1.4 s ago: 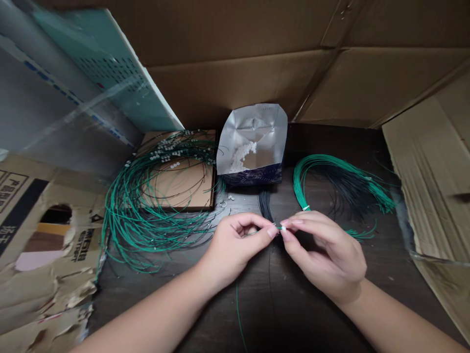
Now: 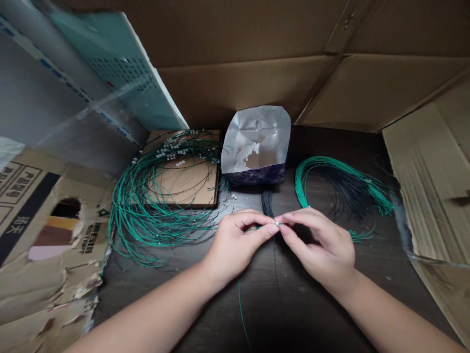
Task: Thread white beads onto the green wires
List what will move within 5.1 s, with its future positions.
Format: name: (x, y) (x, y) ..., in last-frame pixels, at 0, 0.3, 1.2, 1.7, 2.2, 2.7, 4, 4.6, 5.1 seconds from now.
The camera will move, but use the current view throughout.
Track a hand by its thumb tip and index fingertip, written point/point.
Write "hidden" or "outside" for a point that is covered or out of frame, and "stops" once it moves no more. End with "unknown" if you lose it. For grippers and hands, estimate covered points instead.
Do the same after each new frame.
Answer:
single green wire: (240, 302) (240, 302) (239, 303) (240, 302) (240, 310) (244, 295) (271, 261) (279, 260) (277, 261)
single black wire: (275, 275) (275, 278) (265, 280) (283, 272) (285, 277) (287, 270) hidden hidden hidden
left hand: (280, 227)/(279, 230) (282, 227)/(277, 230) (284, 225)/(276, 231) (277, 222)/(273, 226) (279, 218)/(277, 221) (281, 206)/(275, 212) (296, 194)/(286, 193) (287, 184)/(280, 186) (287, 186)/(280, 187)
right hand: (281, 227)/(281, 221) (280, 223)/(275, 211) (280, 220)/(276, 223) (285, 215)/(284, 219) (284, 212)/(282, 221) (283, 199)/(280, 206) (305, 185)/(295, 180) (289, 190)/(280, 190) (284, 193)/(281, 189)

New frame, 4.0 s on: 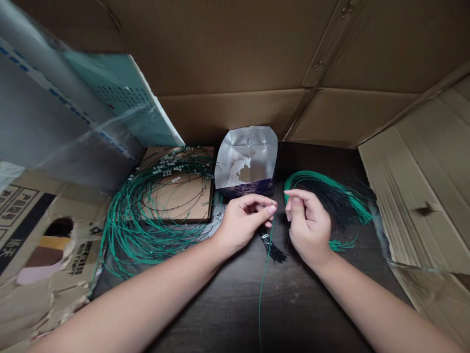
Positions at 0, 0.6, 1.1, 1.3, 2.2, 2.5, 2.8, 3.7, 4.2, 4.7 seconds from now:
left hand: (284, 209)/(276, 207) (276, 200)/(270, 201) (276, 201)/(270, 202) (275, 202)/(271, 203) (275, 202)/(271, 202) (275, 202)/(271, 202) (278, 202)/(272, 202) (281, 204)/(271, 204) stops
right hand: (292, 200)/(283, 195) (278, 205)/(270, 204) (274, 207)/(271, 204) (274, 206)/(275, 199) (273, 208)/(273, 201) (274, 207)/(275, 201) (276, 207)/(277, 201) (276, 211)/(277, 202) stops

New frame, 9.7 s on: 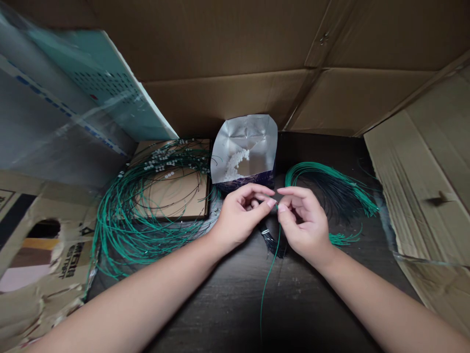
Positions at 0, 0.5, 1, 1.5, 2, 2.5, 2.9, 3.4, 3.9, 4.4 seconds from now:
single green wire: (268, 275) (273, 274) (263, 274) (263, 274) (262, 274) (258, 274) (263, 273) (259, 273) (257, 274) (263, 275)
left hand: (279, 202)/(275, 196) (275, 200)/(272, 197) (276, 202)/(272, 192) (275, 201)/(268, 187) (276, 202)/(274, 195) (280, 200)/(273, 202) (276, 195)/(267, 201) (278, 201)/(271, 204) (276, 200)/(270, 205) (269, 193)/(262, 199)
right hand: (279, 207)/(277, 194) (276, 200)/(277, 198) (274, 203)/(276, 192) (277, 204)/(279, 188) (273, 203)/(283, 188) (272, 205)/(283, 192) (274, 208)/(273, 214) (274, 207)/(275, 217) (272, 205)/(272, 211) (272, 228)/(280, 239)

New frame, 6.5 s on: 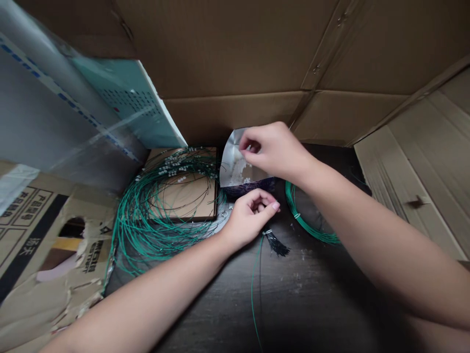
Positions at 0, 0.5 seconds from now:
small white bead: (242, 151) (279, 205)
right hand: (248, 153)/(241, 156) (283, 205)/(282, 206)

